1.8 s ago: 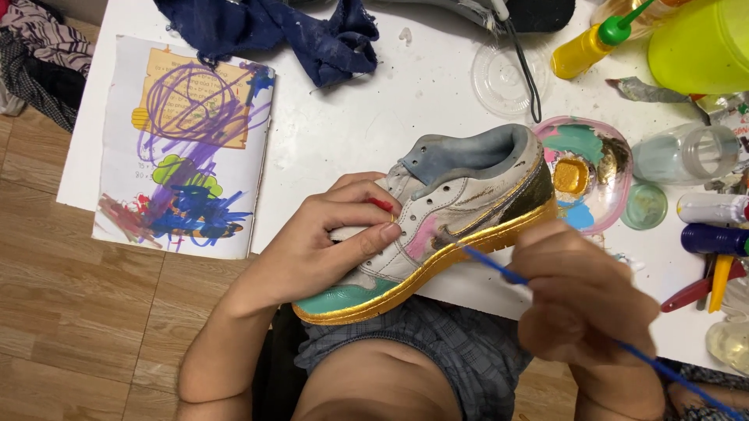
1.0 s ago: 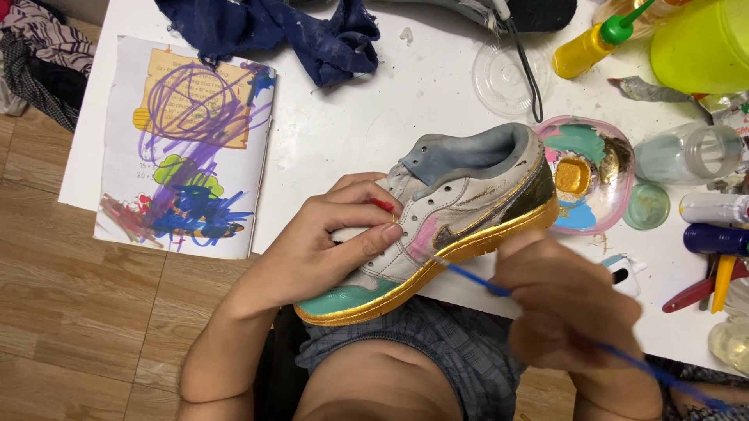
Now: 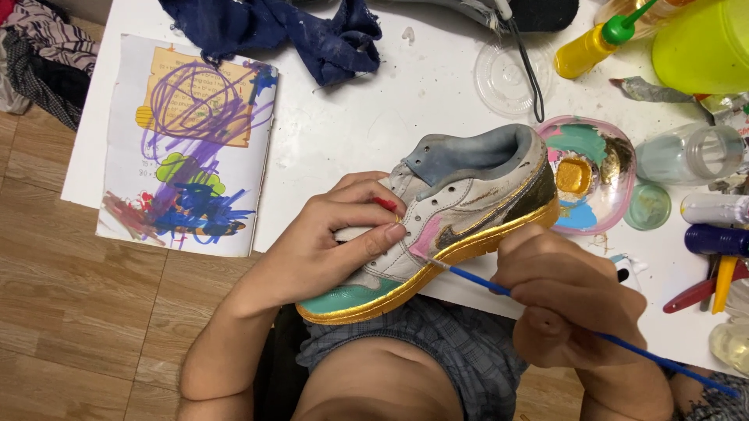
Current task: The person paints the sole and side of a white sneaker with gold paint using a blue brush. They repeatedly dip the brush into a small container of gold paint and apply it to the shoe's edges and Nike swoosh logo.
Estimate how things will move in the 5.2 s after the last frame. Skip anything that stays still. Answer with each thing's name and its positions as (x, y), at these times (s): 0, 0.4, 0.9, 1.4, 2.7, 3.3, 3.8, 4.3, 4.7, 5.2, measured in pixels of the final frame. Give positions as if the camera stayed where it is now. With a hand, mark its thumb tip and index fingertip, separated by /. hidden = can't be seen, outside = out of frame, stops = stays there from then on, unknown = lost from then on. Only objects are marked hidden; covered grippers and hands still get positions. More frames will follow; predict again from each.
thin blue paintbrush: (576, 325) (561, 333) (556, 333) (550, 332) (564, 337) (563, 339) (563, 333) (567, 339) (579, 333) (567, 326)
right hand: (528, 308)/(515, 295) (523, 314)/(503, 302) (521, 311)/(507, 304) (517, 316)/(503, 303) (535, 332)/(512, 308) (529, 320)/(508, 306) (526, 322)/(508, 303) (527, 325)/(509, 304) (535, 306)/(516, 310) (522, 293)/(516, 304)

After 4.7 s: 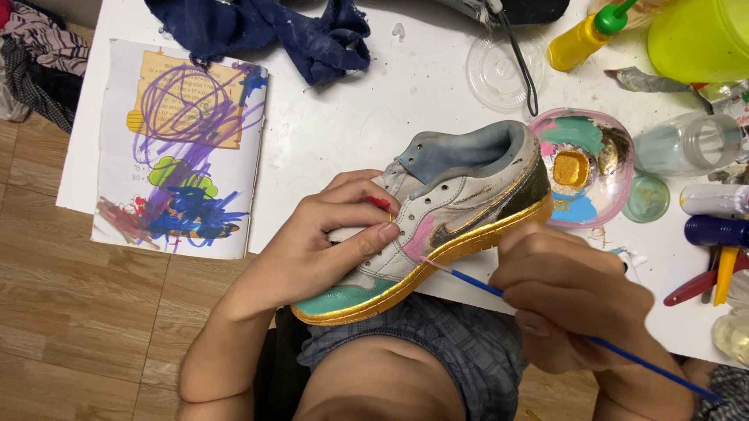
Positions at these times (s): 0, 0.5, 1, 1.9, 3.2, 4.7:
right hand: (523, 302)/(507, 306) (510, 289)/(506, 300) (517, 304)/(505, 304) (532, 316)/(508, 297) (525, 301)/(511, 283) (538, 306)/(538, 297)

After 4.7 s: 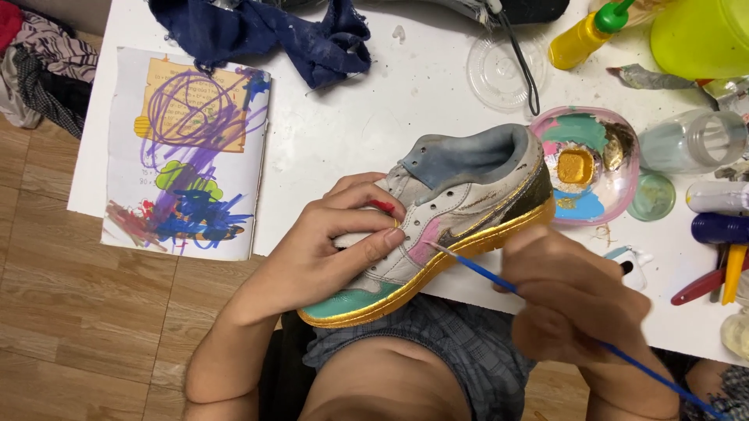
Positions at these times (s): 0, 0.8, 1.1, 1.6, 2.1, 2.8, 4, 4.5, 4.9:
thin blue paintbrush: (571, 325) (564, 328) (529, 340) (557, 335) (557, 335) (552, 341) (551, 344) (554, 340) (545, 340)
right hand: (537, 305)/(538, 296) (537, 308)/(526, 298) (506, 306)/(511, 314) (544, 331)/(516, 311) (552, 333)/(518, 312) (527, 321)/(516, 309) (525, 328)/(503, 310) (525, 329)/(510, 310) (517, 325)/(503, 311)

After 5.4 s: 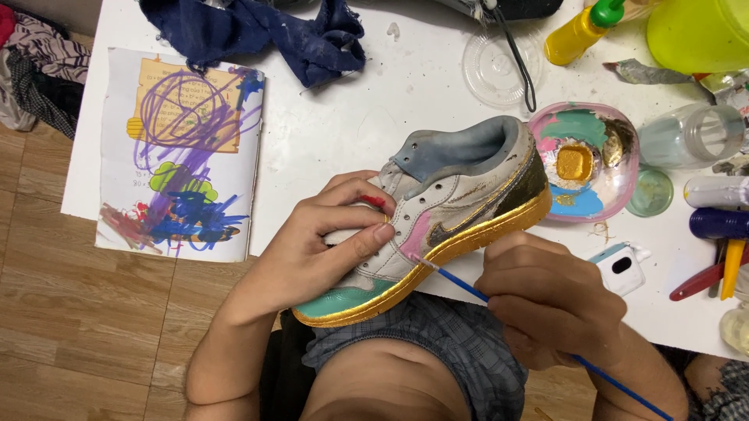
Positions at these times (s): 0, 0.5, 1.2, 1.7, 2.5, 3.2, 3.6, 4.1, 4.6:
thin blue paintbrush: (543, 337) (545, 337) (551, 338) (549, 338) (549, 336) (721, 175) (632, 158) (639, 165) (624, 168)
left hand: (389, 235)/(399, 240) (387, 234)/(397, 239) (387, 232)/(397, 240) (386, 234)/(397, 240) (387, 232)/(398, 238) (383, 228)/(396, 233) (364, 217)/(373, 226) (368, 219)/(374, 228) (369, 219)/(378, 222)
right hand: (511, 318)/(499, 306) (516, 327)/(503, 309) (522, 327)/(506, 308) (513, 318)/(503, 306) (521, 322)/(504, 305) (708, 154)/(679, 161) (621, 141)/(606, 151) (624, 150)/(607, 160) (615, 154)/(598, 166)

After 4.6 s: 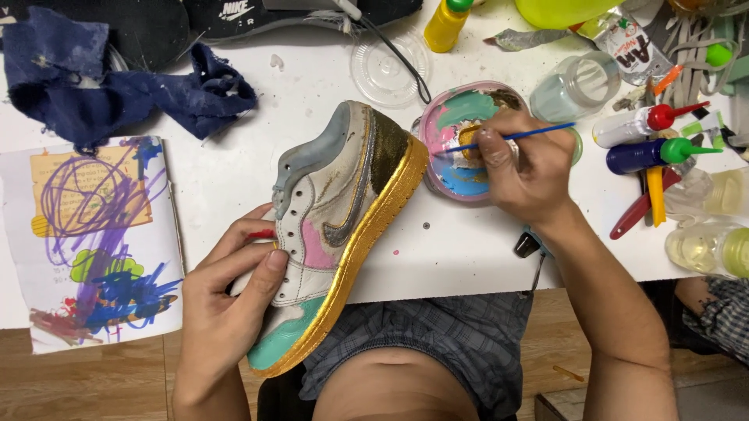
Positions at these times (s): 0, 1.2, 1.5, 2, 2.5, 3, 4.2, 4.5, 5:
painted sneaker with gold sole: (336, 234) (321, 238) (321, 237) (321, 237) (320, 238) (318, 238) (316, 237) (283, 236) (271, 248)
thin blue paintbrush: (503, 139) (423, 331) (424, 328) (432, 325) (436, 321) (436, 316) (465, 240) (532, 238) (587, 335)
left hand: (280, 254)/(294, 253) (282, 259)/(297, 262) (281, 259)/(297, 263) (281, 260)/(299, 260) (283, 259)/(299, 259) (282, 261)/(298, 265) (276, 259)/(292, 266) (259, 265)/(275, 264) (313, 298)/(301, 283)
right hand: (488, 130)/(485, 142) (402, 333)/(416, 314) (401, 331)/(410, 311) (406, 312)/(405, 299) (403, 307)/(402, 296) (403, 295)/(399, 294) (445, 232)/(434, 230) (588, 246)/(558, 233) (630, 347)/(598, 322)

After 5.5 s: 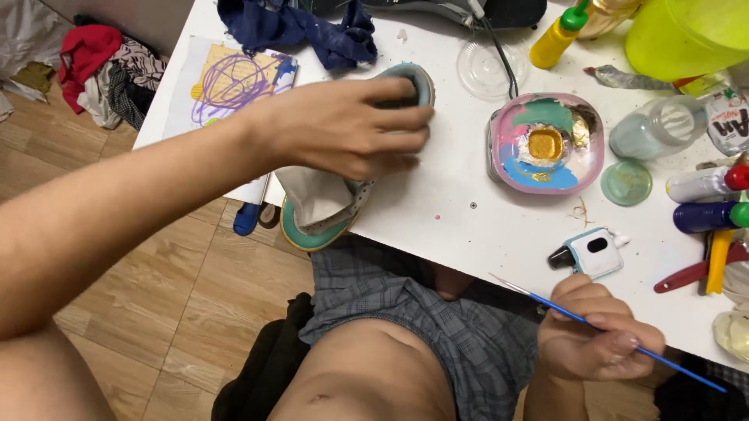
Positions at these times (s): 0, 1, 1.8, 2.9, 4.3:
painted sneaker with gold sole: (351, 170) (407, 82) (337, 132) (313, 127) (354, 81)
thin blue paintbrush: (609, 333) (586, 324) (580, 311) (575, 314) (573, 312)
left hand: (402, 152)/(394, 148) (316, 14)/(325, 41) (285, 110)/(282, 134) (284, 82)/(279, 119) (432, 4)/(418, 14)
right hand: (631, 333)/(605, 321) (603, 322)/(580, 317) (598, 309)/(577, 305) (593, 326)/(574, 313) (589, 319)/(571, 309)

